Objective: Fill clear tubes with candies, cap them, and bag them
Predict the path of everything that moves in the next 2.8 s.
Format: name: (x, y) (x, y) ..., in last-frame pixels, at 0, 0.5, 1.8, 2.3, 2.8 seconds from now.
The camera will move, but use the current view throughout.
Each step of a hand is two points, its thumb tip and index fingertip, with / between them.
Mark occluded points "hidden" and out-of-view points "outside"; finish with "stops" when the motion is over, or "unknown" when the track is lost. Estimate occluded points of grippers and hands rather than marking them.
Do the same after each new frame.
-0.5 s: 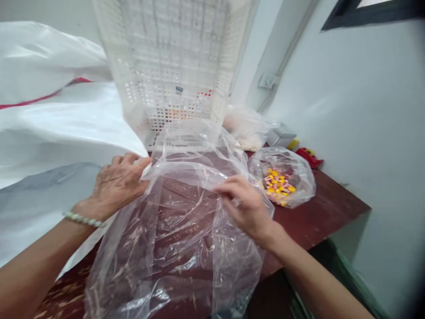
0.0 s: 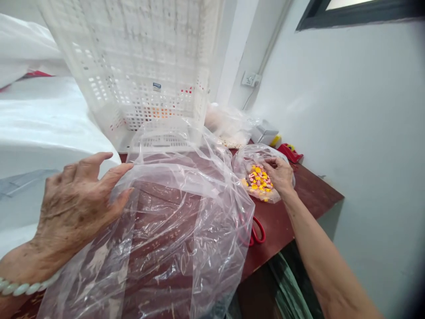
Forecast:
large clear plastic bag: (163, 232) (163, 232) (163, 232) (172, 226) (179, 202)
clear bag of yellow and pink pieces: (262, 175) (269, 173) (271, 172) (271, 176) (271, 176)
left hand: (130, 184)/(127, 165) (121, 194)/(128, 165) (117, 185)/(114, 165) (123, 164)/(122, 164) (52, 88)/(64, 103)
right hand: (265, 161)/(265, 161) (241, 177)/(247, 172) (265, 167)/(263, 163) (211, 162)/(217, 152) (241, 111)/(238, 115)

